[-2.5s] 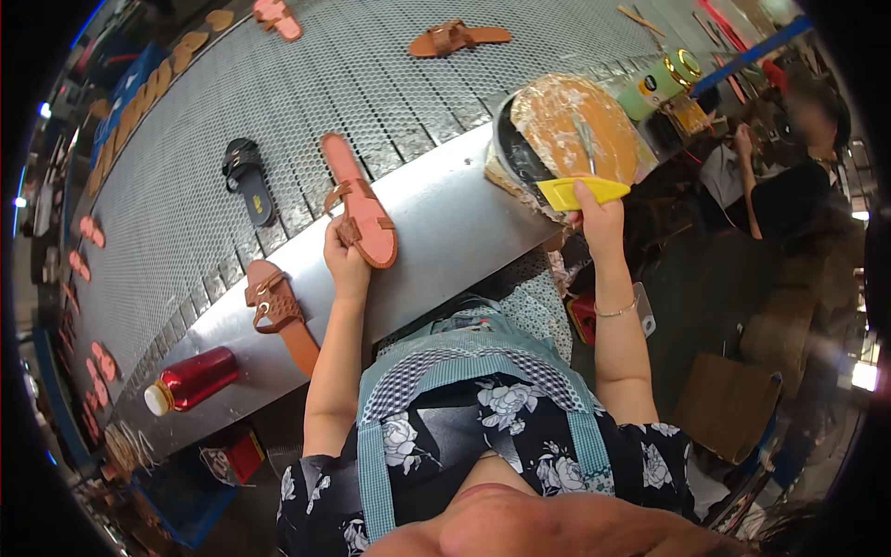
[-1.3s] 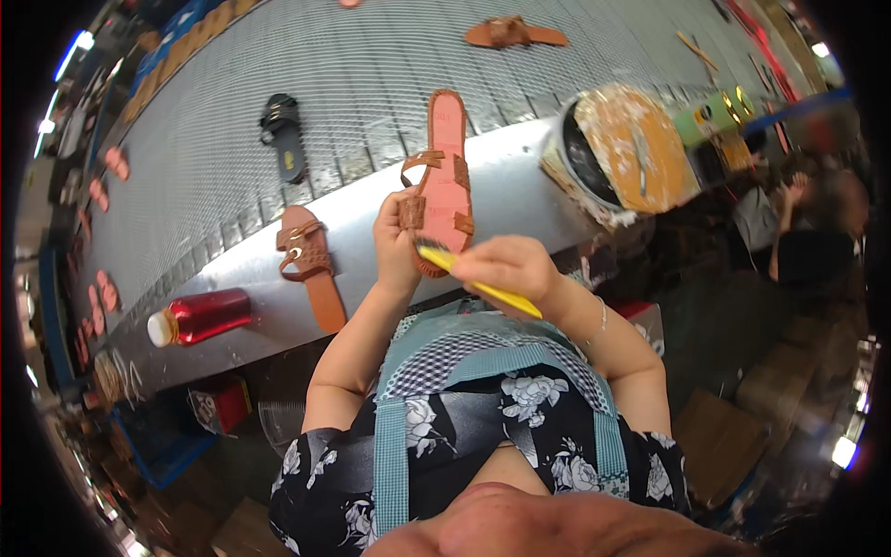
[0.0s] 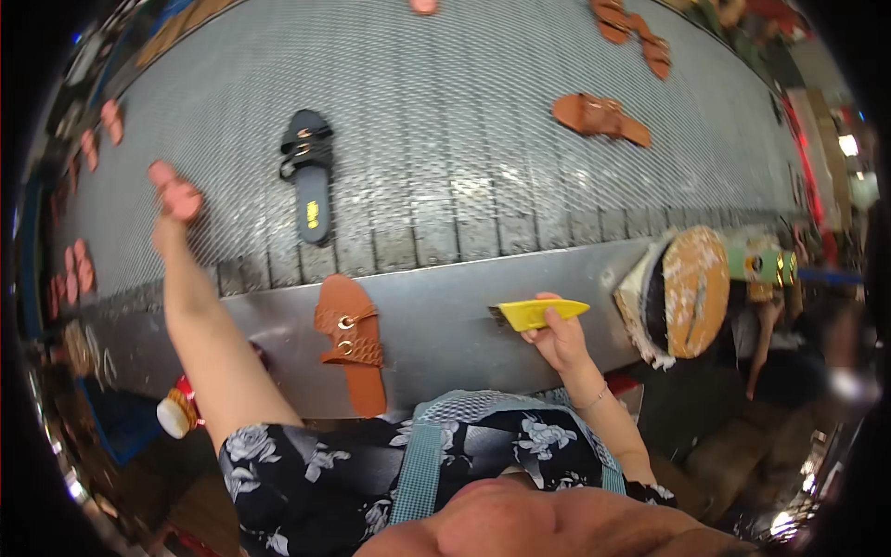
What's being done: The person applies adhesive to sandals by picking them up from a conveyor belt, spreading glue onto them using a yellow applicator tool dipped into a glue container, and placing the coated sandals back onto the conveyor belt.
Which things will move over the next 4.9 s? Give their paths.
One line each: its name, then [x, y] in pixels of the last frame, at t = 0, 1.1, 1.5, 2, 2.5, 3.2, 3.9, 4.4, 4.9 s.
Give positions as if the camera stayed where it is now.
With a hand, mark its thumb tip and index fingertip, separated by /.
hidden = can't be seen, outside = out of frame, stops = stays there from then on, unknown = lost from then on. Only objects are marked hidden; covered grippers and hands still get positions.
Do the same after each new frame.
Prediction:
yellow glue brush: [540, 312] [686, 330] [684, 313] [653, 357] [642, 358] [607, 384] [586, 392] [642, 367] [685, 306]
brown sandal with pink underside: [175, 192] [224, 180] stops
brown sandal with pink underside: [352, 343] [377, 330] [382, 317] [561, 343] [572, 358] [567, 337] [550, 281] [548, 298] [548, 273]
left hand: [185, 206]/[178, 206] [389, 338]/[367, 329] [395, 317]/[375, 302] [531, 323]/[541, 307] [539, 328]/[561, 318] [537, 315]/[548, 299] [517, 249]/[542, 242] [505, 261]/[532, 256] [494, 298]/[495, 248]
right hand: [550, 308]/[539, 295] [683, 329]/[684, 318] [678, 312]/[676, 303] [656, 352]/[659, 336] [627, 359]/[634, 348] [596, 381]/[607, 374] [578, 397]/[579, 398] [635, 369]/[641, 356] [683, 305]/[679, 300]

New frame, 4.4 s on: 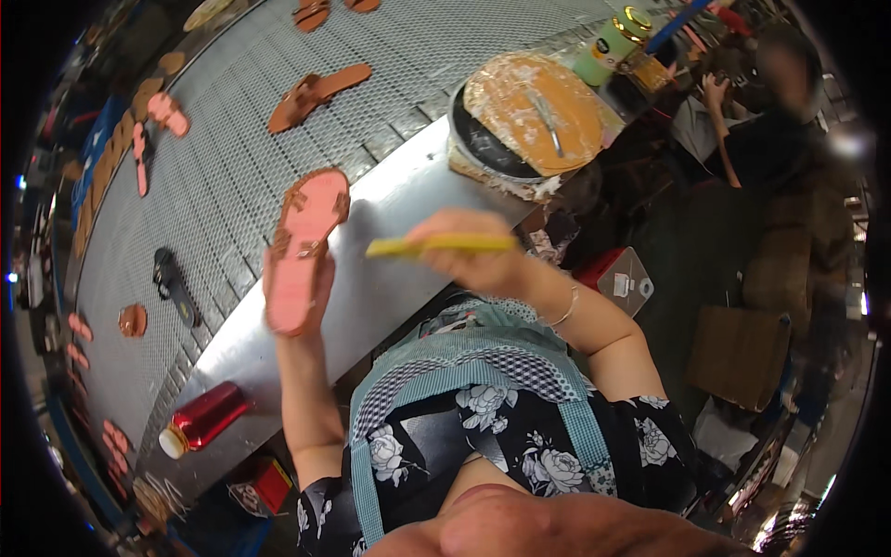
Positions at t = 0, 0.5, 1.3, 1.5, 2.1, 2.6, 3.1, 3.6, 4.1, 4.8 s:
yellow glue brush: [440, 245] [527, 143] [449, 210] [438, 200] [421, 287] [399, 270] [441, 197] [448, 200] [455, 203] [589, 137]
brown sandal with pink underside: [303, 251] [316, 228] [356, 221] [376, 228] [366, 202] [312, 201] [211, 239] stops
brown sandal with pink underside: [317, 95] [317, 95] [317, 95] [317, 95] [317, 95] [317, 95] [317, 95] [317, 95] [307, 89] [470, 156]
left hand: [269, 247]/[295, 224] [305, 278]/[292, 238] [354, 259]/[343, 256] [378, 270]/[363, 265] [363, 243]/[354, 235] [307, 231]/[304, 227] [215, 262]/[212, 263] [220, 276]/[199, 271] [299, 121]/[287, 126] [386, 217]/[357, 208]
right hand: [433, 254]/[419, 235] [520, 143]/[519, 142] [443, 210]/[432, 193] [425, 207]/[416, 190] [427, 290]/[403, 286] [407, 277]/[382, 276] [435, 201]/[426, 194] [442, 199]/[435, 190] [449, 206]/[440, 195] [578, 138]/[575, 126]

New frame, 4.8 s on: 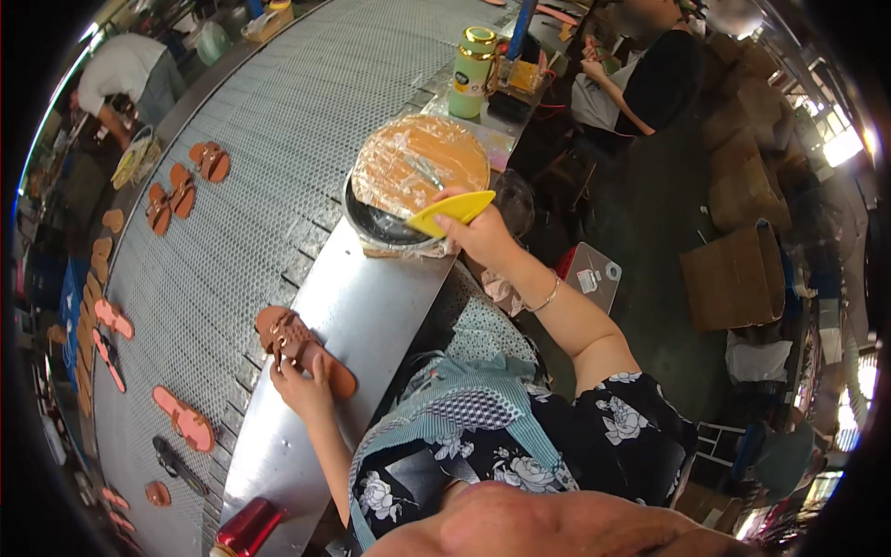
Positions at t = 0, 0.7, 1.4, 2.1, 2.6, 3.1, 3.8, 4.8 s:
yellow glue brush: [450, 213] [415, 211] [379, 280] [374, 319] [384, 373] [381, 345] [438, 201] [415, 248]
brown sandal with pink underside: [303, 351] [287, 327] [336, 338] [346, 336] [313, 311] [304, 298] [307, 315] [338, 295]
left hand: [314, 359]/[288, 360] [313, 332]/[282, 328] [310, 334]/[334, 308] [319, 331]/[341, 311] [296, 305]/[314, 279] [281, 292]/[298, 267] [269, 337]/[293, 320] [342, 319]/[337, 317]
right hand: [438, 221]/[432, 208] [411, 218]/[404, 211] [369, 287]/[359, 273] [364, 329]/[352, 322] [382, 370]/[364, 370] [381, 354]/[362, 355] [427, 208]/[420, 199] [409, 244]/[401, 236]

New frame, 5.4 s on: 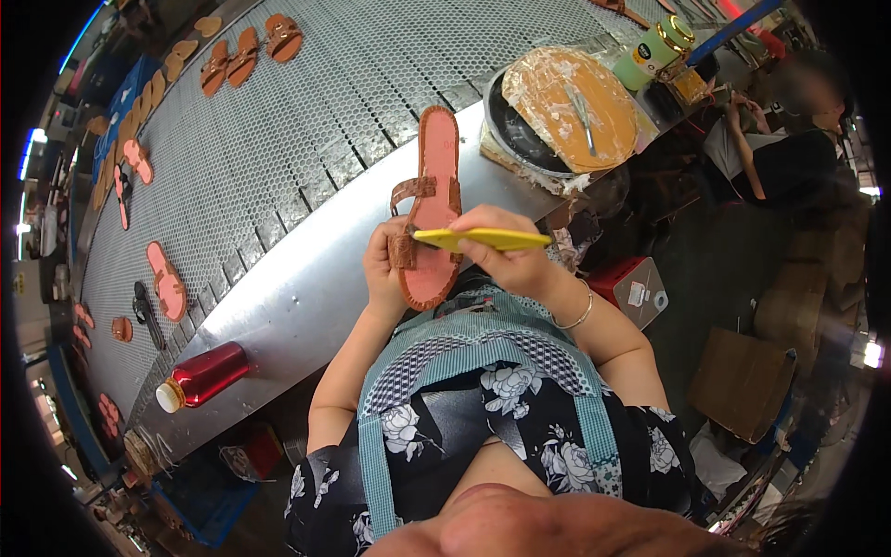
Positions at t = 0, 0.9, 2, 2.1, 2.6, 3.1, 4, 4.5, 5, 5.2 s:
yellow glue brush: [480, 241] [448, 272] [470, 207] [484, 198] [469, 196] [478, 209] [651, 222] [660, 226] [664, 221] [669, 218]
brown sandal with pink underside: [433, 209] [368, 183] [214, 209] [211, 223] [188, 228] stops
brown sandal with pink underside: [618, 8] [618, 8] [618, 8] [618, 8] [618, 8] [618, 8] [618, 8] [606, 5] [574, 14] outside
left hand: [419, 240]/[412, 234] [359, 194]/[360, 191] [237, 210]/[235, 207] [217, 227]/[215, 225] [217, 256]/[195, 261] [291, 172]/[295, 163] [544, 24]/[556, 16] [585, 20]/[603, 21] [533, 4]/[537, 4] outside
right hand: [464, 241]/[458, 224] [450, 276]/[430, 272] [467, 214]/[459, 203] [482, 197]/[475, 184] [470, 196]/[462, 184] [472, 210]/[462, 198] [655, 220]/[654, 209] [664, 226]/[664, 217] [669, 220]/[669, 211] [676, 219]/[674, 207]

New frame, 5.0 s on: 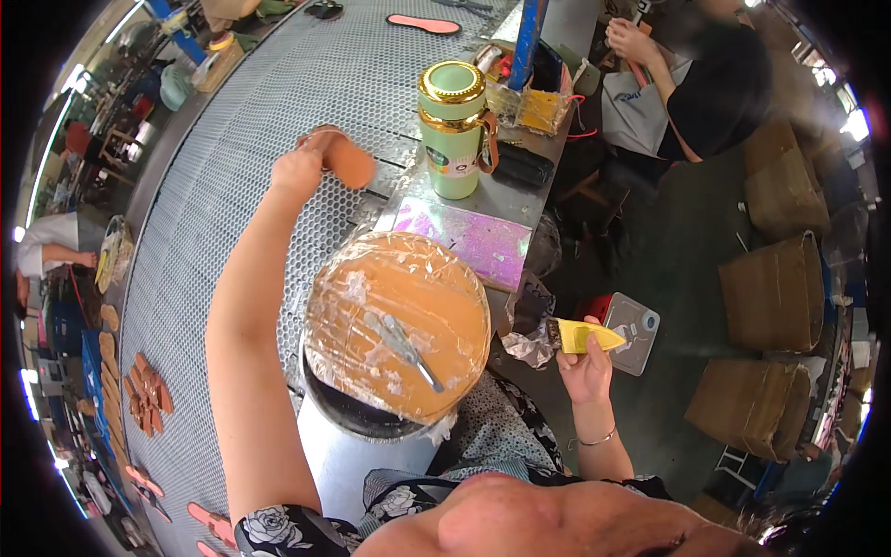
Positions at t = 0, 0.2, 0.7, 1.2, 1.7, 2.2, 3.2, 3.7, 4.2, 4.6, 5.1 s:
yellow glue brush: [586, 337] [586, 346] [518, 409] [386, 409] [427, 407] [374, 502] [382, 524] [387, 519] [401, 520] [407, 358] [433, 324]
brown sandal with pink underside: [337, 156] [254, 205] [309, 490] [300, 488] [283, 482] [341, 517] [345, 496] [298, 457] [310, 462] stops
left hand: [304, 168]/[310, 159] [236, 235]/[239, 224] [311, 510]/[312, 500] [344, 487]/[304, 481] [311, 475]/[293, 464] [311, 495]/[327, 474] [316, 474]/[334, 458] [279, 445]/[288, 425] [284, 451]/[303, 437] [274, 475]/[301, 448] [345, 471]/[325, 457]
right hand: [592, 333]/[588, 316] [595, 343]/[588, 324] [507, 414]/[498, 385] [384, 417]/[377, 402] [411, 414]/[407, 398] [365, 505]/[351, 493] [372, 523]/[359, 525] [391, 521]/[369, 529] [399, 516]/[378, 524] [404, 363]/[395, 349] [421, 333]/[422, 329]

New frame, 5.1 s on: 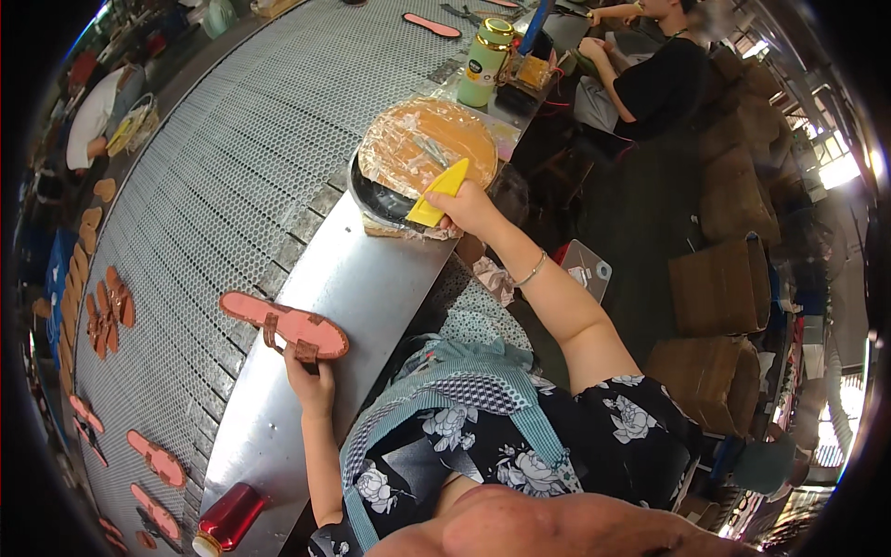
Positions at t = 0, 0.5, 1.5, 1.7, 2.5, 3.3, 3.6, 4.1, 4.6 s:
yellow glue brush: [439, 194] [403, 270] [380, 371] [371, 354] [391, 278] [381, 286] [384, 279] [389, 277] [396, 272]
brown sandal with pink underside: [285, 326] [330, 305] [304, 291] [286, 294] [144, 414] [155, 426] [157, 430] [157, 438] [157, 438]
left hand: [314, 360]/[296, 338] [321, 334]/[318, 331] [311, 317]/[304, 312] [287, 313]/[285, 312] [157, 385]/[154, 369] [156, 385]/[151, 397] [161, 393]/[154, 402] [272, 269]/[253, 262] [274, 274]/[262, 273]
right hand: [428, 197]/[426, 200] [390, 272]/[379, 260] [378, 367]/[356, 369] [374, 361]/[353, 365] [385, 280]/[376, 276] [375, 290]/[365, 284] [377, 284]/[363, 274] [385, 280]/[372, 272] [393, 273]/[379, 266]

